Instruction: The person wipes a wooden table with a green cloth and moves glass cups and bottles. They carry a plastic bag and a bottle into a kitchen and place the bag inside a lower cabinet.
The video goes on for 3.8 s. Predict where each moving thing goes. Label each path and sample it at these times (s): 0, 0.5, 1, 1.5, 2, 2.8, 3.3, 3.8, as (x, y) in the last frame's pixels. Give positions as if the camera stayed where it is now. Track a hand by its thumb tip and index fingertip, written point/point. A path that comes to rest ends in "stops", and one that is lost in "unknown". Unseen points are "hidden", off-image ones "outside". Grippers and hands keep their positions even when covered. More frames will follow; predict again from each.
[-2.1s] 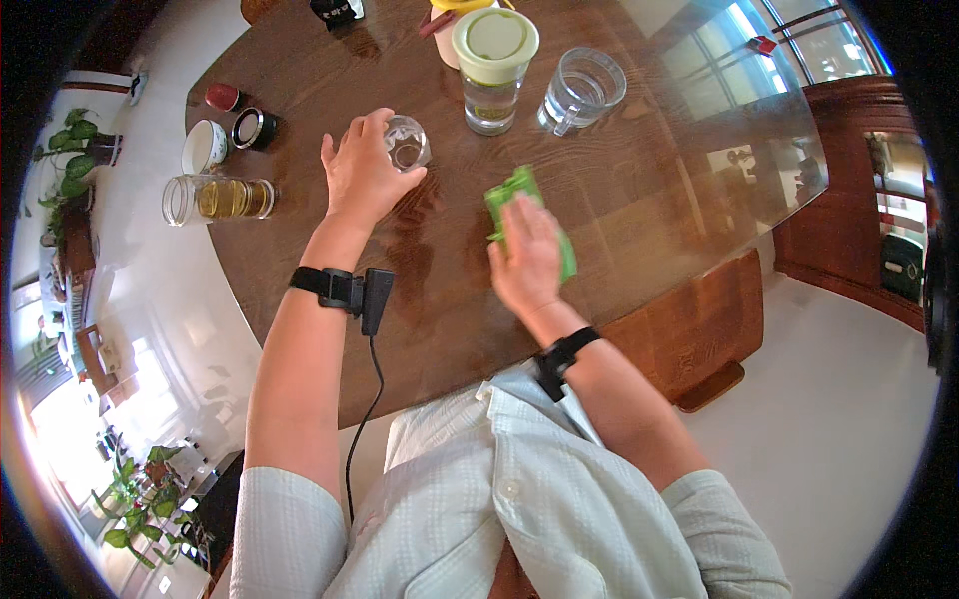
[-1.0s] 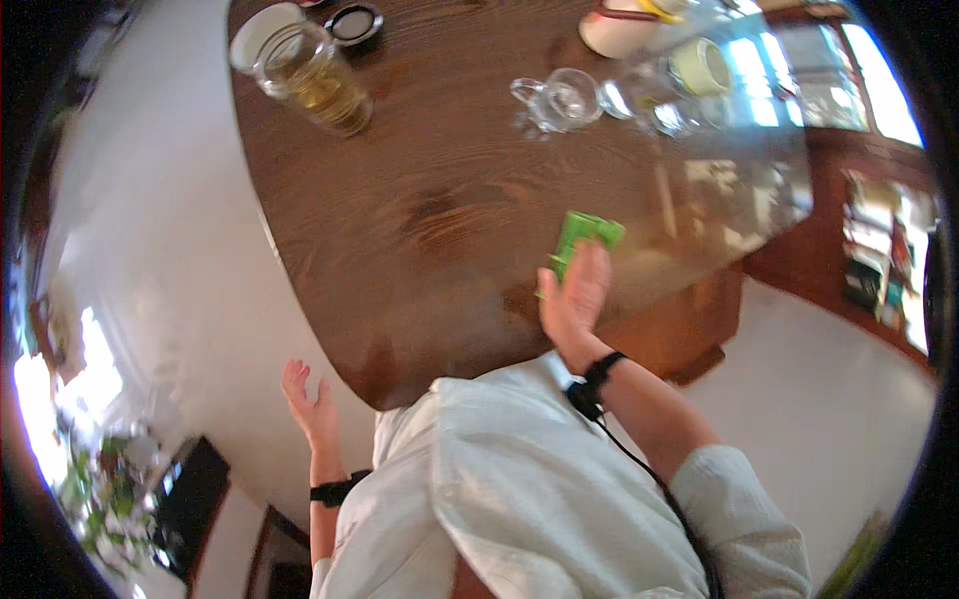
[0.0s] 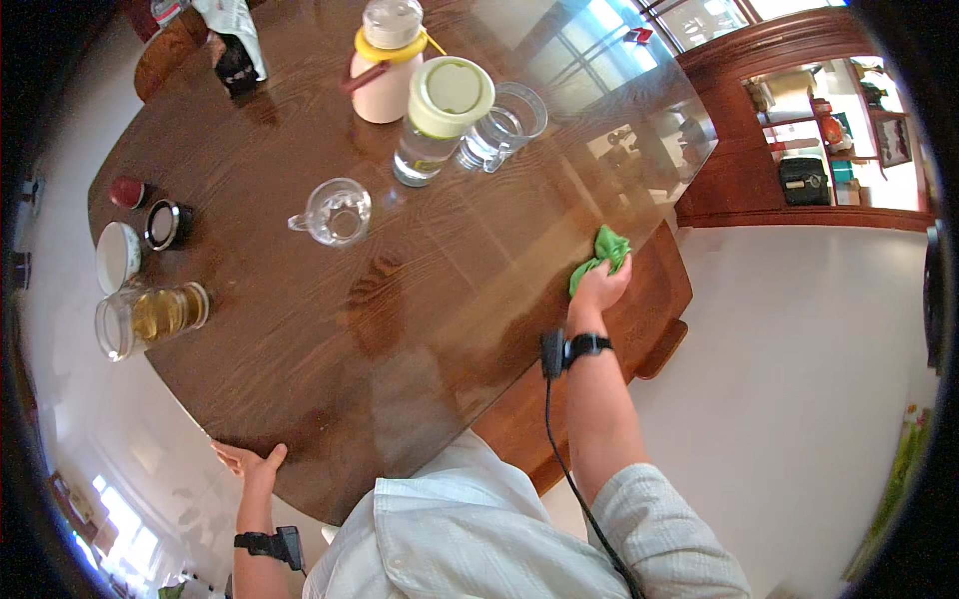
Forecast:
green cloth: (602, 255) (585, 161) (396, 311) (323, 360) (271, 403) (176, 348) (239, 448) (371, 351)
left hand: (279, 442)/(214, 440) (277, 462)/(217, 451) (314, 430)/(236, 430) (221, 465)/(229, 449) (218, 494)/(220, 482) (234, 490)/(234, 481) (242, 496)/(240, 485) (245, 489)/(243, 479)
right hand: (608, 256)/(629, 250) (582, 155)/(598, 144) (391, 320)/(396, 291) (309, 366)/(323, 335) (261, 424)/(275, 382) (186, 356)/(175, 351) (235, 444)/(234, 443) (364, 350)/(375, 320)

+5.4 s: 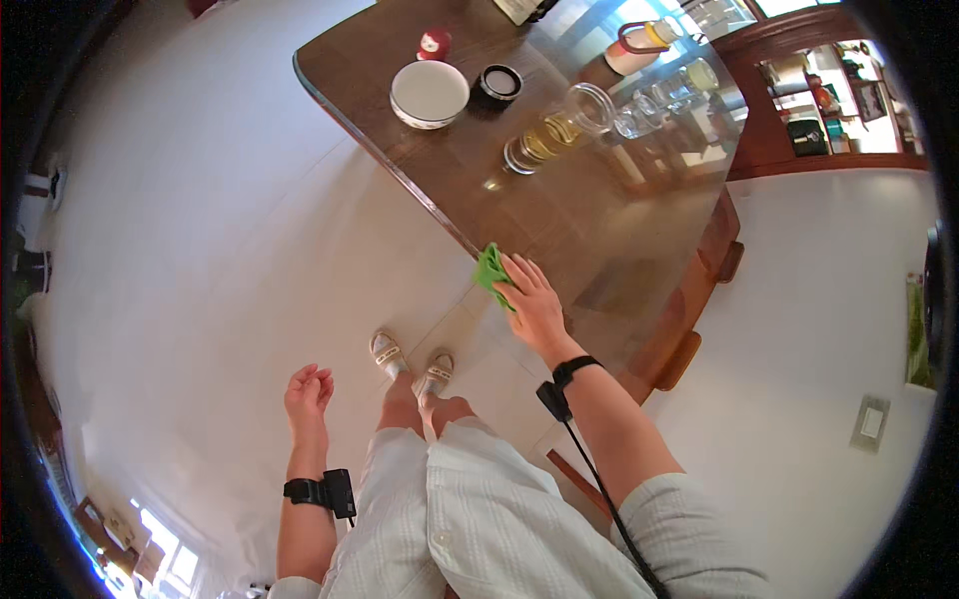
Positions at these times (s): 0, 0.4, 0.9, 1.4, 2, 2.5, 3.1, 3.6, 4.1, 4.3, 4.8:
green cloth: (493, 274) (549, 330) (613, 343) (510, 231) (587, 312) (566, 230) (589, 262) stops
glass tea bottle: (557, 130) (557, 130) (557, 130) (557, 130) (557, 130) (557, 130) (547, 128) (602, 67) (607, 59) stops
black bottle lid: (498, 87) (498, 87) (498, 87) (498, 87) (498, 87) (498, 87) (498, 87) (498, 87) (498, 87) (498, 87) (520, 73)
left hand: (314, 372)/(316, 363) (330, 378)/(331, 367) (388, 360)/(390, 348) (333, 277)/(339, 268) (365, 146)/(371, 137) (386, 205)/(397, 197) (548, 170)/(545, 123) (600, 90)/(591, 60) (606, 76)/(597, 50) (598, 81)/(586, 52) (505, 91)/(521, 55)
right hand: (511, 295)/(498, 281) (562, 352)/(555, 339) (610, 340)/(622, 333) (471, 237)/(514, 226) (570, 302)/(601, 302) (550, 245)/(585, 229) (565, 272)/(595, 262) stops

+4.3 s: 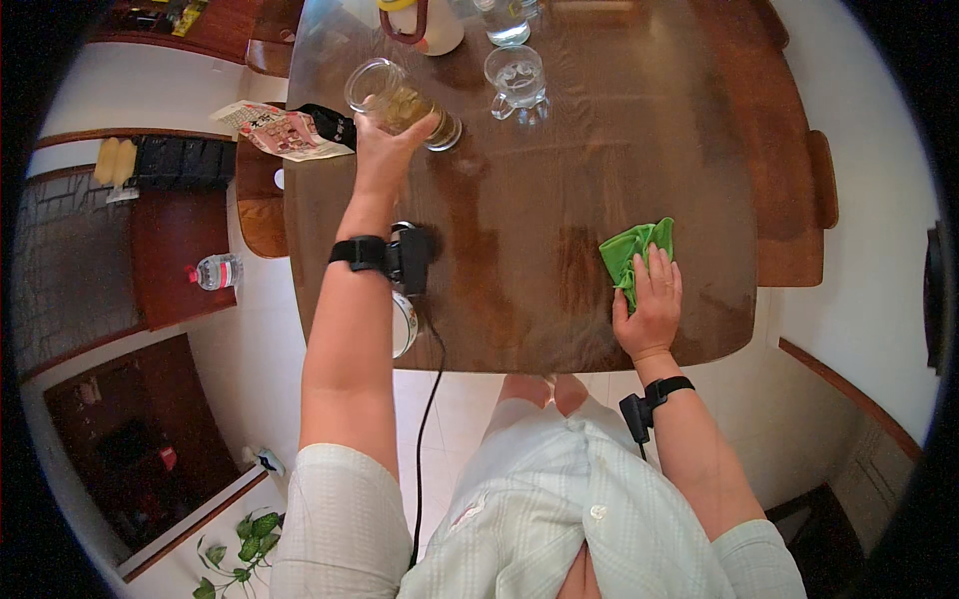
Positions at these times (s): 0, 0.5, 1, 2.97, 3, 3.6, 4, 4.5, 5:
green cloth: (635, 255) (635, 254) (635, 253) (637, 251) (632, 249) (644, 256) (654, 255) (465, 206) (386, 197)
black bottle lid: (418, 240) (389, 220) (336, 68) (356, 84) stops
round red fruit: (339, 281) (339, 281) (339, 281) (339, 281) (339, 281) (379, 144) (336, 156) stops
white bowl with dark rim: (403, 323) (403, 323) (403, 323) (403, 323) (403, 323) (403, 323) (403, 323) (386, 325) (318, 355)
left hand: (433, 116)/(395, 101) (405, 234)/(373, 193) (355, 73)/(324, 43) (335, 200)/(303, 159) (339, 224)/(307, 190) (394, 150)/(381, 134) (361, 224)/(345, 200) (384, 342)/(390, 315) (322, 375)/(327, 350)

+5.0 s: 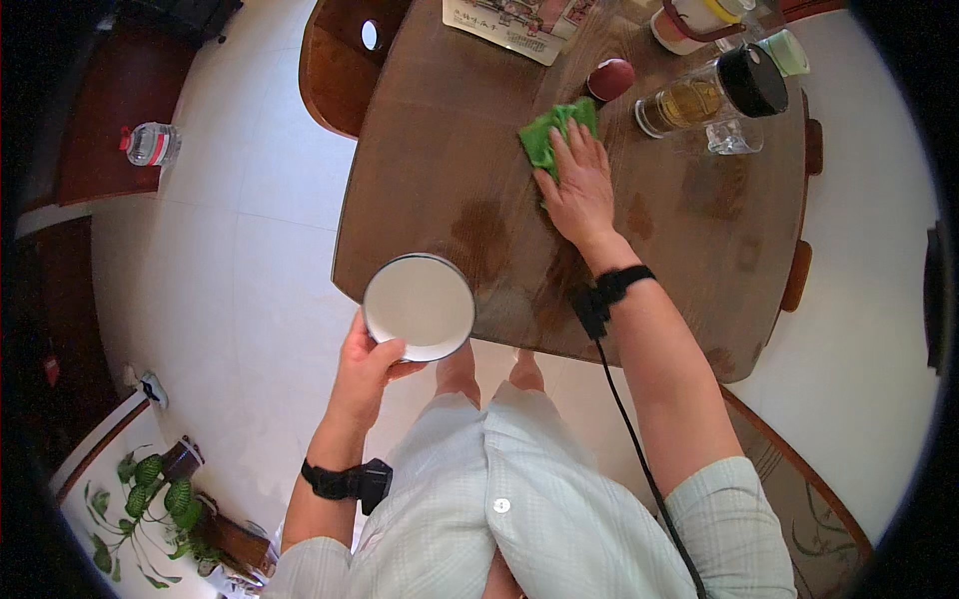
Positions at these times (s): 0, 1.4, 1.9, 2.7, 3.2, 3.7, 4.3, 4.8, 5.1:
green cloth: (557, 138) (402, 249) (701, 338) (651, 357) (746, 385) (698, 378) (759, 330) (561, 343) (700, 366)
white bowl with dark rim: (418, 307) (320, 283) (396, 279) (494, 220) (494, 224) stops
left hand: (401, 336)/(396, 296) (313, 315)/(313, 283) (370, 298)/(381, 251) (433, 233)/(434, 196) (420, 228)/(422, 208) (361, 315)/(356, 301) (450, 341)/(358, 284) stops
right hand: (540, 169)/(555, 129) (379, 297)/(367, 269) (671, 353)/(697, 325) (623, 384)/(652, 356) (730, 387)/(752, 376) (678, 393)/(704, 375) (738, 318)/(763, 314) (543, 370)/(547, 332) (683, 385)/(701, 364)

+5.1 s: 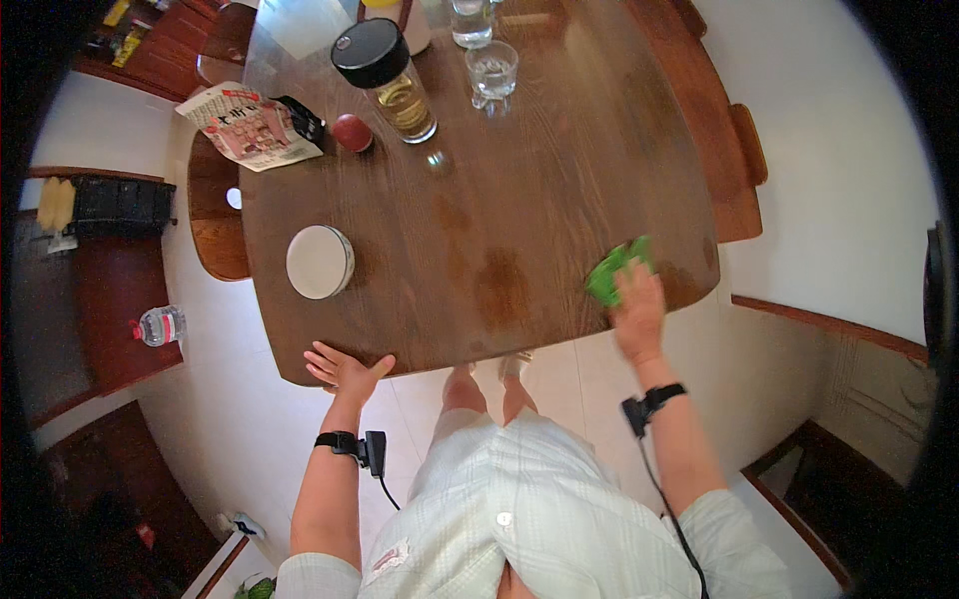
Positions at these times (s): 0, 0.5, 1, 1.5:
green cloth: (619, 273) (550, 259) (630, 299) (615, 300)
left hand: (392, 358)/(314, 340) (393, 353)/(316, 332) (393, 340)/(317, 321) (400, 333)/(321, 318)
right hand: (617, 299)/(615, 270) (533, 284)/(542, 246) (626, 319)/(625, 295) (612, 324)/(627, 301)

